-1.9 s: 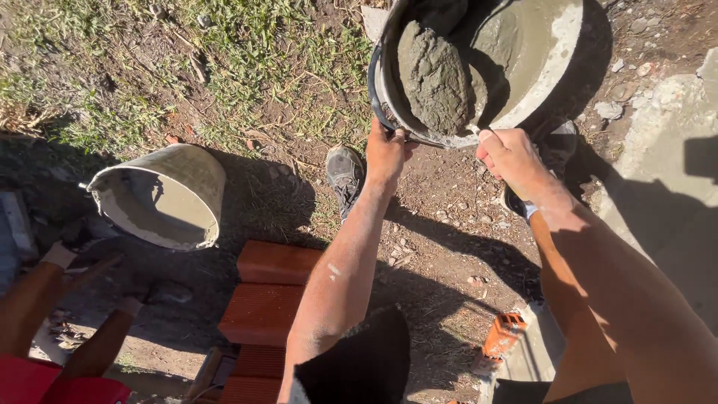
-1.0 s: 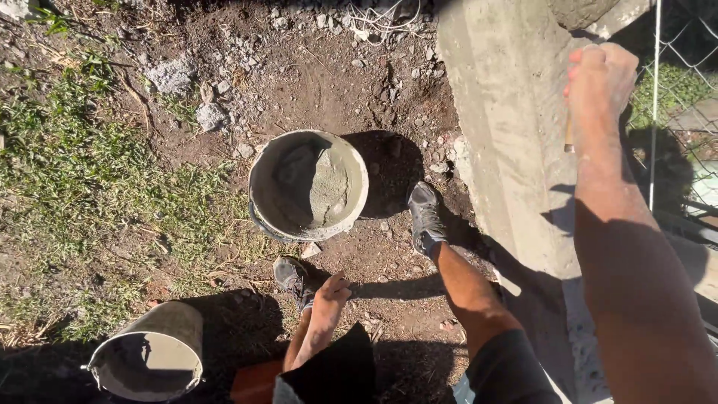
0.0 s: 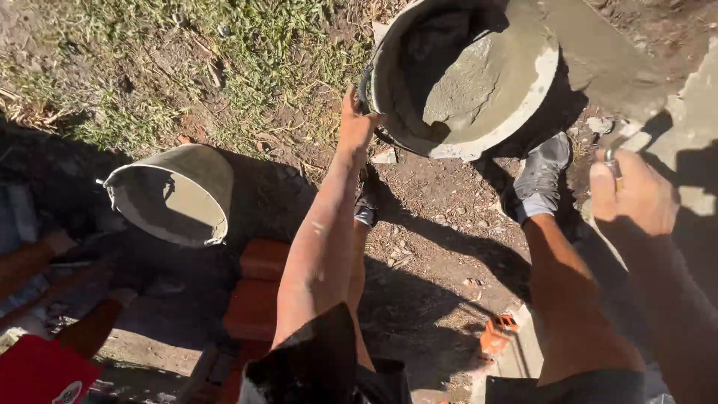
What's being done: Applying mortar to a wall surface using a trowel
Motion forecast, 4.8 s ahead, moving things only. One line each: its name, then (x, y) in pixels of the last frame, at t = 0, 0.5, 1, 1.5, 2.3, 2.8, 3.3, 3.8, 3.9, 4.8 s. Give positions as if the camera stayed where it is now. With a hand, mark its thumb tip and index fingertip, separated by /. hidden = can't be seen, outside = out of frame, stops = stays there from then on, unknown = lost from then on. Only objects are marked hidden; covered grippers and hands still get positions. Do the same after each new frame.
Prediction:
mortar-coated black bucket: (463, 74) (483, 81) (505, 93) outside outside outside outside outside outside outside
steel trowel with wooden handle: (623, 95) (525, 89) (488, 131) outside outside outside (647, 339) outside outside outside
left hand: (386, 122)/(356, 88) (414, 130)/(418, 108) (440, 161)/(436, 118) (552, 187)/(544, 96) (591, 204)/(592, 166) (599, 263)/(607, 216) outside outside outside (573, 236)/(580, 170)
right hand: (584, 134)/(600, 135) (520, 116)/(539, 124) (495, 172)/(498, 186) outside outside outside unknown

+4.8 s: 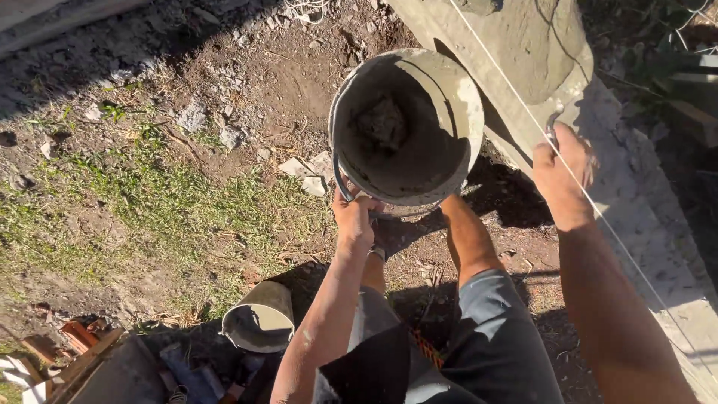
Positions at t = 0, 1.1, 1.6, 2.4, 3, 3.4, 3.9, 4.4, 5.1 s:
mortar-coated black bucket: (406, 128) (357, 240) (326, 398) outside outside outside outside outside (386, 276)
steel trowel with wooden handle: (555, 84) (443, 220) (397, 357) (437, 378) (476, 399) outside outside outside (421, 325)
left hand: (375, 207)/(355, 176) (330, 294)/(314, 260) outside outside outside outside outside outside (366, 364)/(338, 328)
right hand: (549, 144)/(545, 138) (450, 266)/(461, 261) (417, 400)/(433, 393) outside outside outside outside outside (488, 352)/(495, 359)

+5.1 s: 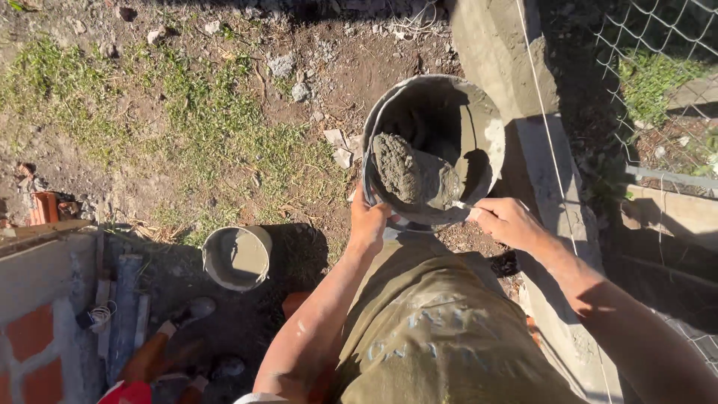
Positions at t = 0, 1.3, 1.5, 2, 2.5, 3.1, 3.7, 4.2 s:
mortar-coated black bucket: (434, 146) (398, 76) (404, 75) (408, 83) (442, 186) (469, 257) (460, 256) (459, 260)
steel trowel with wooden handle: (440, 191) outside outside outside (516, 145) (508, 239) (469, 243) (465, 248)
left hand: (391, 210)/(384, 178) (369, 112)/(343, 98) (373, 113)/(348, 97) (371, 136)/(362, 117) (403, 247)/(380, 203) (409, 327)/(390, 276) (397, 319)/(375, 268) (403, 319)/(378, 272)
right hand: (477, 212)/(478, 225) (542, 13)/(541, 15) (538, 13)/(537, 18) (588, 22)/(595, 13) (535, 195)/(538, 191) (528, 286)/(538, 282) (504, 281)/(500, 273) (483, 277)/(498, 287)

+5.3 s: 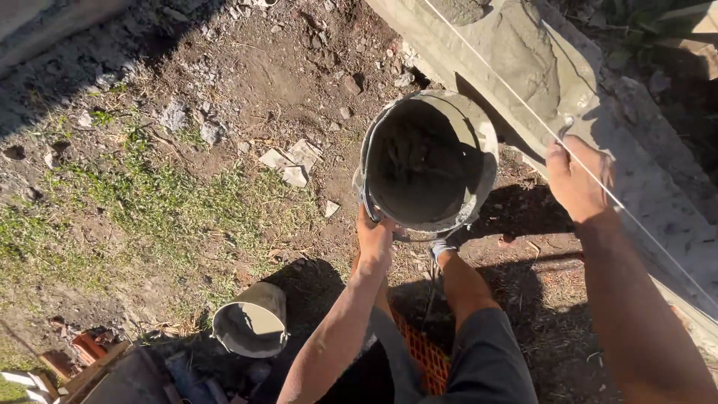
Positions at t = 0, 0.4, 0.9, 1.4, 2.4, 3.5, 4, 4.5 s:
mortar-coated black bucket: (429, 160) (409, 156) (359, 271) (395, 377) (433, 190) (419, 153) (401, 176) (331, 210)
steel trowel with wooden handle: (564, 99) (557, 96) (429, 189) (447, 291) (627, 177) (625, 103) (666, 123) (424, 193)
left hand: (394, 215)/(383, 197) (377, 223)/(357, 195) (336, 360)/(301, 307) outside (399, 264)/(388, 243) (399, 223)/(383, 196) (386, 241)/(369, 214) (322, 306)/(298, 266)
right hand: (553, 148)/(554, 150) (540, 139)/(547, 133) (452, 237)/(462, 215) (509, 336)/(502, 315) (673, 244)/(661, 255) (627, 154)/(647, 157) (673, 185)/(714, 205) (473, 262)/(495, 252)

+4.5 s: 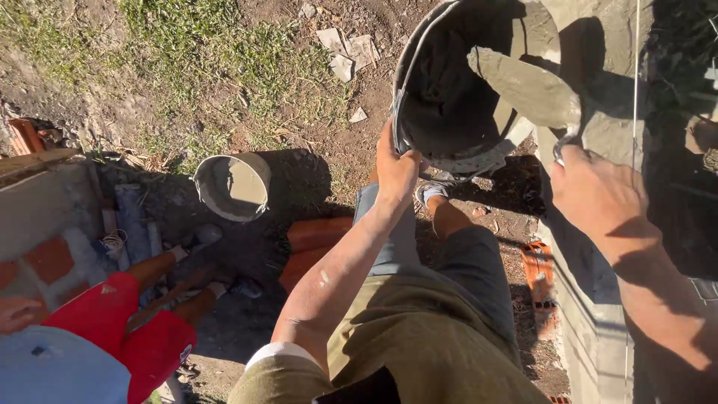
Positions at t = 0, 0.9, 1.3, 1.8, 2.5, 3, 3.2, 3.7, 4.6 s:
mortar-coated black bucket: (473, 84) (446, 198) (461, 248) (458, 256) (472, 267) (472, 272) (476, 272) (493, 261) (438, 85)
steel trowel with wooden handle: (553, 104) (420, 190) (467, 230) (492, 278) (487, 258) (517, 252) (521, 254) (545, 210) (411, 182)
left hand: (417, 158)/(409, 120) (390, 273)/(366, 226) (394, 312)/(378, 271) (393, 312)/(378, 275) (406, 321)/(385, 277) (404, 327)/(389, 290) (407, 326)/(385, 281) (415, 303)/(389, 263) (375, 201)/(349, 155)
right hand: (561, 166)/(575, 168) (468, 248)/(469, 216) (498, 289)/(499, 270) (521, 318)/(539, 316) (505, 306)/(517, 295) (525, 301)/(540, 287) (541, 313)/(536, 283) (597, 262)/(590, 242) (465, 205)/(458, 221)

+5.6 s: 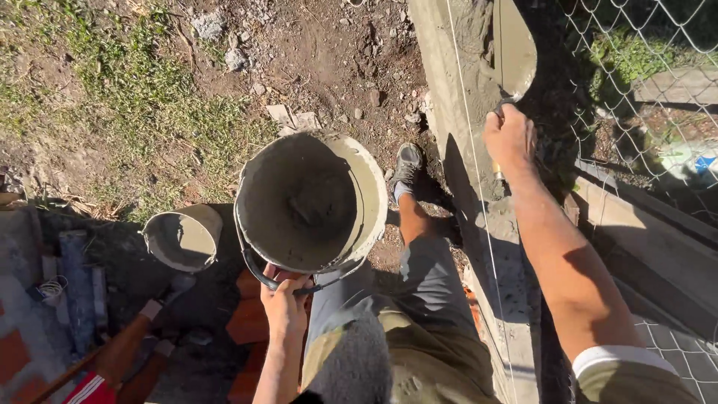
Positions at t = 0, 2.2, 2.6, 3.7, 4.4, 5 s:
steel trowel with wooden handle: (514, 73) (623, 242) (523, 115) (500, 94) (508, 103) (507, 163)
right hand: (494, 116)/(500, 126) (617, 266)/(611, 285) (561, 154)/(550, 153) (535, 106)/(525, 114) (540, 115)/(528, 126) (543, 175)/(537, 192)

